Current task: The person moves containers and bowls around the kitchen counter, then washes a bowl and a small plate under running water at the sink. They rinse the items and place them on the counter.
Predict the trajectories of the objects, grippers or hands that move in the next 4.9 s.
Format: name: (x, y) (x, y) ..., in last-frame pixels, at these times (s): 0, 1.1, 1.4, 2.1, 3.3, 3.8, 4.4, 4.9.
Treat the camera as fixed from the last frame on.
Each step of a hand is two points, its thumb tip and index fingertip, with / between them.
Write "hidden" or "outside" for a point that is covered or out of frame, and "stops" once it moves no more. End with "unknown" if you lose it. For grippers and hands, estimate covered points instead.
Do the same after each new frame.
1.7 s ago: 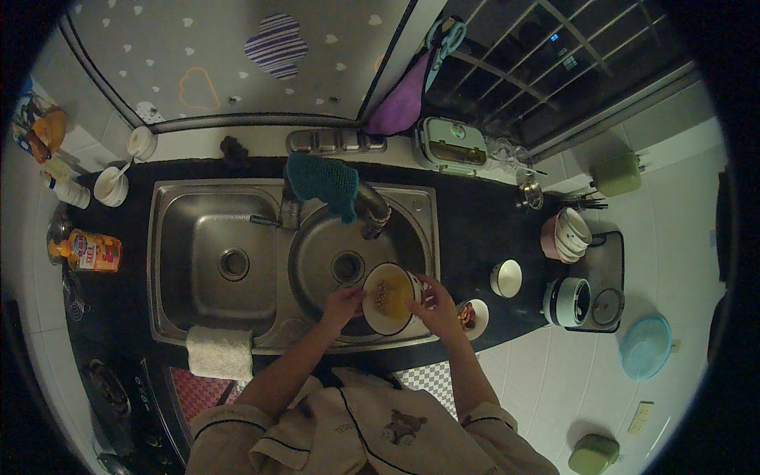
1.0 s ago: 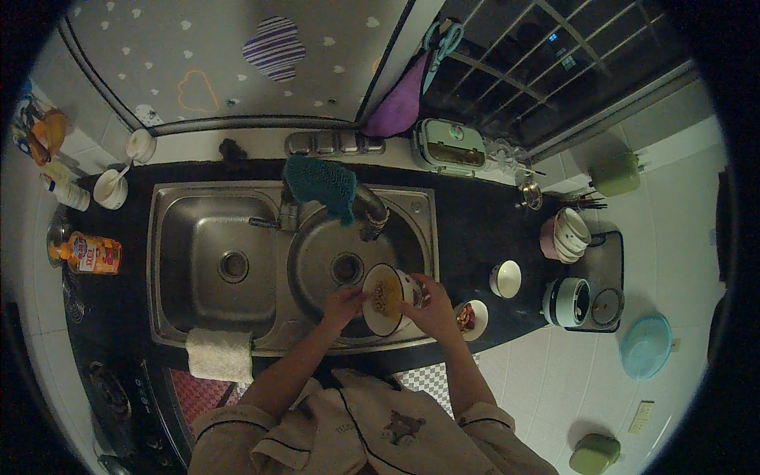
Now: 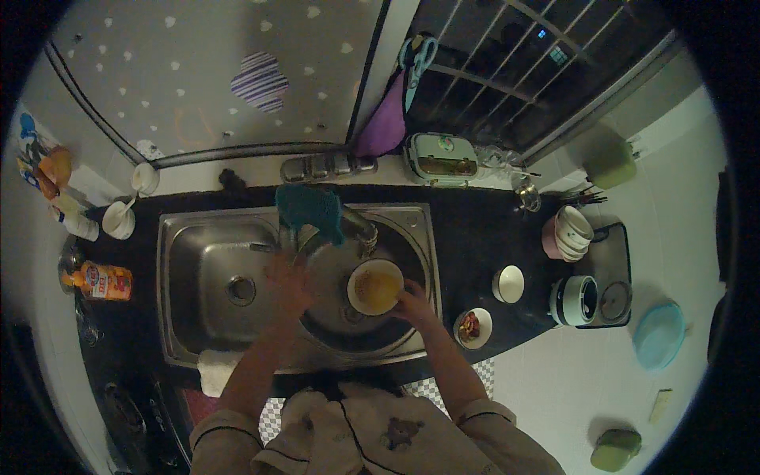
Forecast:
white patterned bowl of yellow grain: (375, 287) (371, 267) (372, 270) (373, 273) (369, 275) (365, 267) stops
left hand: (307, 278)/(298, 260) (343, 300)/(339, 287) (361, 282)/(353, 269) (358, 287)/(351, 274) (356, 288)/(346, 274) (352, 276)/(338, 258) stops
right hand: (397, 293)/(402, 282) (387, 277)/(385, 270) (390, 282)/(394, 272) (357, 280)/(359, 269) (356, 276)/(358, 266) (373, 246)/(362, 241) stops

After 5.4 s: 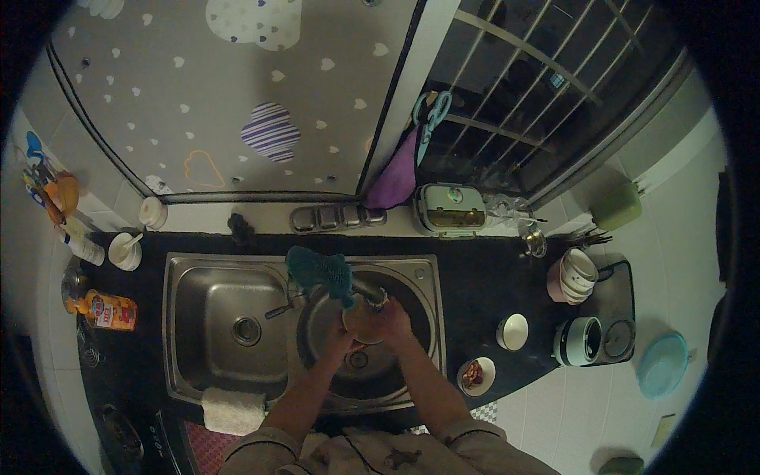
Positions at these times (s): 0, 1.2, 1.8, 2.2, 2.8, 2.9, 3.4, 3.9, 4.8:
white patterned bowl of yellow grain: (368, 319) (386, 312) (407, 331) (415, 340) (382, 325) (378, 322) (373, 326) (390, 356) (404, 373)
left hand: (356, 331)/(348, 312) (340, 320)/(340, 308) (359, 304)/(362, 304) (353, 294)/(362, 295) (252, 325)/(255, 318) (251, 323)/(254, 314) (266, 306)/(244, 291) (313, 352)/(301, 330) (356, 353)/(364, 353)
right hand: (390, 296)/(377, 290) (398, 325)/(395, 314) (418, 347)/(416, 333) (426, 357)/(426, 339) (396, 337)/(398, 326) (392, 334)/(394, 324) (389, 336)/(388, 322) (407, 369)/(405, 351) (425, 386)/(429, 368)

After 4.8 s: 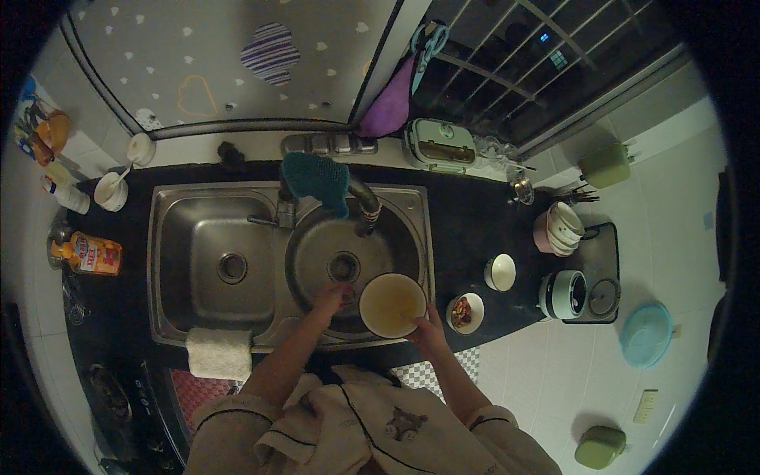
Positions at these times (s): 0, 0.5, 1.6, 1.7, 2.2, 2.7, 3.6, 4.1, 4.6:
left hand: (343, 285)/(351, 286) (352, 281)/(359, 284) (352, 273)/(359, 276) (353, 273)/(360, 277) (355, 277)/(363, 278) (357, 277)/(367, 277) (358, 285)/(359, 284) (367, 290)/(362, 289) (370, 290)/(362, 293)
right hand: (415, 319)/(418, 302) (411, 316)/(418, 299) (402, 309)/(412, 288) (401, 308)/(413, 287) (399, 306)/(415, 284) (397, 306)/(414, 281) (399, 303)/(417, 276) (397, 300)/(417, 272) (391, 303)/(413, 270)

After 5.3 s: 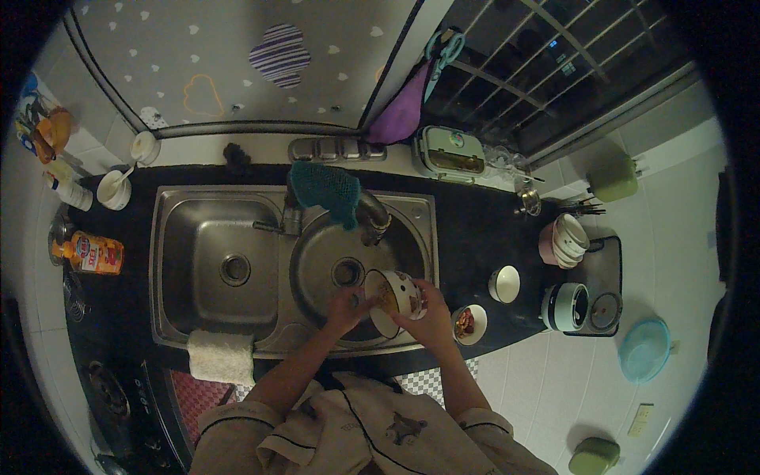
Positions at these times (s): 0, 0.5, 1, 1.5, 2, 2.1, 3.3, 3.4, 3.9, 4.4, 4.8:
white patterned bowl of yellow grain: (393, 302) (393, 302) (394, 301) (394, 301) (440, 268) (446, 261) (470, 259) (470, 259) (470, 259) (470, 259) hidden
left hand: (374, 303)/(362, 296) (375, 303)/(361, 293) (375, 302)/(359, 291) (362, 296)/(348, 276) (325, 302)/(320, 297) (320, 308)/(316, 299) (361, 325)/(363, 308) (358, 312)/(359, 295) (297, 363)/(286, 340) (297, 438)/(280, 432) outside
right hand: (394, 315)/(417, 282) (393, 316)/(416, 283) (398, 313)/(419, 280) (422, 306)/(423, 292) (447, 293)/(439, 277) (449, 284)/(444, 271) (515, 307)/(498, 279) (500, 333)/(487, 312) (376, 330)/(371, 313) (321, 402)/(307, 393) outside

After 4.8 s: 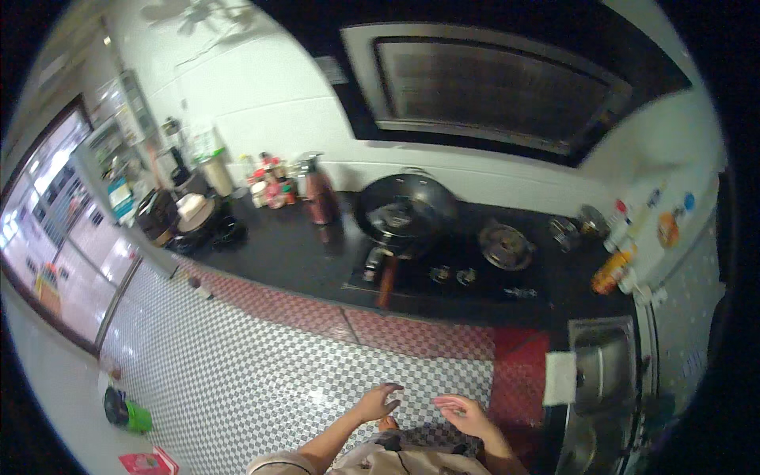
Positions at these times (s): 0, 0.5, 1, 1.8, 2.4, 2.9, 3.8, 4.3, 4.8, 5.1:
round black lid: (228, 232) (228, 232) (228, 232) (228, 232) (228, 232) (228, 232) (258, 250) (238, 228) stops
round electric griddle with beige lid: (196, 223) (196, 223) (196, 223) (196, 223) (196, 223) (196, 223) (196, 223) (200, 219) (201, 223) (216, 228)
left hand: (398, 402)/(403, 388) (260, 353)/(257, 342) (187, 305)/(185, 299) (139, 226)/(140, 222) (146, 208)/(148, 210) (149, 204)/(153, 205) (166, 230)/(169, 232) (184, 237)/(183, 242) (184, 249)/(189, 253) (196, 251)/(199, 252)
right hand: (443, 413)/(438, 400) (259, 329)/(250, 322) (197, 255)/(194, 251) (182, 193)/(183, 189) (166, 223)/(172, 231) (170, 236)/(174, 238) (267, 263)/(278, 268) (217, 228)/(236, 230) (209, 224)/(233, 234) (227, 235)/(250, 245)

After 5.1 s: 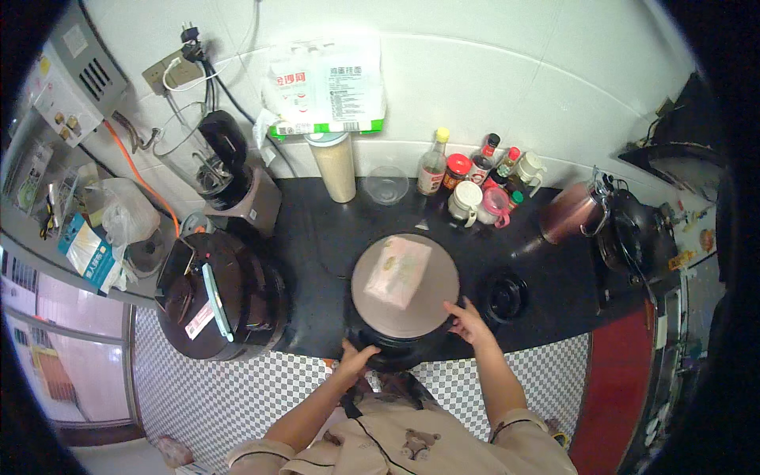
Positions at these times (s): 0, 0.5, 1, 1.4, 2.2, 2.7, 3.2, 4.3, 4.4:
round electric griddle with beige lid: (404, 294) (430, 282) (405, 286) stops
dark brown rice cooker: (222, 297) (222, 297) (222, 297) (224, 294) (219, 294) (269, 304) (301, 287) (277, 287) (277, 287)
left hand: (375, 349)/(350, 335) (404, 329)/(376, 319) (246, 375)/(251, 374) (170, 273)/(183, 272) (187, 240)/(203, 243) (226, 270)/(229, 256) (252, 267)/(253, 256) (185, 141)/(190, 136) (181, 142)/(189, 136)
right hand: (446, 304)/(464, 297) (470, 293)/(477, 294) (355, 333)/(360, 311) (291, 323)/(293, 322) (245, 351)/(252, 349) (319, 337)/(327, 339) (367, 303)/(373, 310) (252, 149)/(274, 117) (250, 142)/(270, 113)

